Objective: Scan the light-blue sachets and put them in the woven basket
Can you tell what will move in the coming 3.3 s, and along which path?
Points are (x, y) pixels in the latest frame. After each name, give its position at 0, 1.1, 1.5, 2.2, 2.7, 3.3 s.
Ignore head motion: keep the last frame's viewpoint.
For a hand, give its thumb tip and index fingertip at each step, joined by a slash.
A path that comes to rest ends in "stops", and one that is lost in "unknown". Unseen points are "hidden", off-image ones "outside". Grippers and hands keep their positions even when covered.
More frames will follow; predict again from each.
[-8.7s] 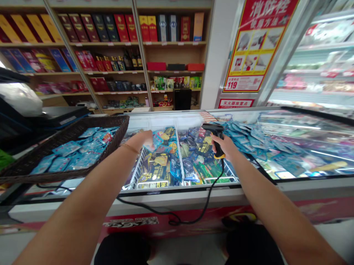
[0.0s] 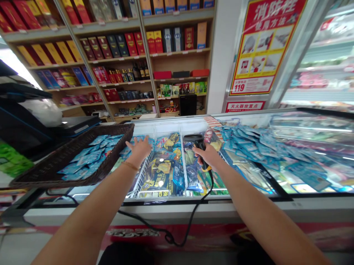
black and yellow barcode scanner: (198, 143) (205, 138) (206, 137) (206, 137) (204, 137) (219, 135)
right hand: (191, 148)/(197, 149) (199, 142)/(203, 143) (201, 144)/(205, 144) (200, 145)/(205, 145) (200, 148)/(204, 146) (212, 140)/(218, 140)

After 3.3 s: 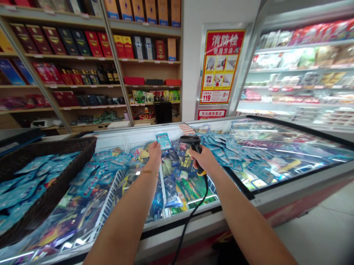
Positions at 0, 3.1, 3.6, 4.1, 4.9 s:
black and yellow barcode scanner: (194, 145) (186, 156) (189, 152) (245, 138) (221, 141)
light-blue sachet: hidden (159, 146) (159, 146) (189, 134) hidden
left hand: (162, 143)/(162, 142) (157, 149)/(155, 149) (156, 149)/(156, 148) (186, 135)/(183, 132) (176, 144)/(177, 143)
right hand: (187, 150)/(193, 151) (183, 166)/(186, 164) (185, 161)/(190, 161) (235, 141)/(241, 144) (212, 145)/(218, 147)

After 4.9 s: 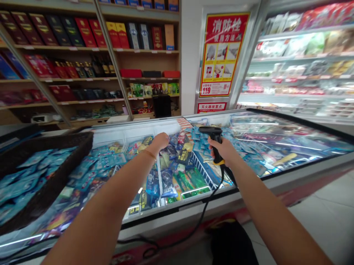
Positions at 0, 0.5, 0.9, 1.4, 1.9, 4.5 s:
black and yellow barcode scanner: (214, 135) (176, 147) (180, 149) (180, 148) (175, 152) (178, 141)
light-blue sachet: hidden hidden (128, 155) (152, 145) (150, 146) hidden
right hand: (205, 140)/(211, 141) (169, 152)/(175, 151) (173, 154)/(179, 154) (174, 154)/(179, 154) (171, 160)/(177, 159) (171, 146)/(177, 147)

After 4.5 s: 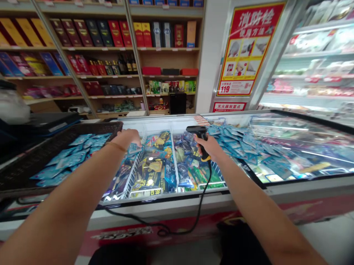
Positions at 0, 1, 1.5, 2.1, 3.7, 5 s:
black and yellow barcode scanner: (200, 135) (199, 140) (196, 142) (195, 143) (231, 130) (205, 140)
light-blue sachet: hidden (164, 130) (172, 133) (173, 134) hidden hidden
left hand: (144, 146)/(138, 137) (166, 136)/(161, 133) (171, 137)/(170, 135) (172, 137)/(171, 135) (181, 131)/(179, 129) (170, 141)/(169, 141)
right hand: (193, 139)/(198, 140) (193, 145)/(197, 146) (190, 148)/(196, 149) (190, 150)/(195, 150) (221, 132)/(226, 135) (197, 144)/(202, 144)

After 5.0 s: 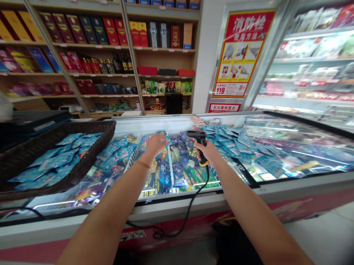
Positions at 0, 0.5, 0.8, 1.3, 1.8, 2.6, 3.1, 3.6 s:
black and yellow barcode scanner: (200, 139) (195, 141) (193, 141) (191, 142) (208, 133) (255, 128) (210, 130) (200, 138)
light-blue sachet: (164, 140) (165, 138) (163, 133) (163, 134) (168, 131) hidden hidden hidden
left hand: (165, 141)/(164, 141) (164, 142)/(162, 142) (161, 139)/(161, 140) (162, 139)/(161, 140) (167, 134)/(165, 133) (210, 126)/(209, 128) (164, 134)/(162, 135) (130, 144)/(125, 139)
right hand: (192, 143)/(197, 144) (189, 147)/(195, 148) (188, 149)/(193, 149) (187, 152)/(191, 152) (201, 137)/(205, 139) (245, 131)/(249, 134) (202, 134)/(207, 136) (193, 142)/(198, 143)

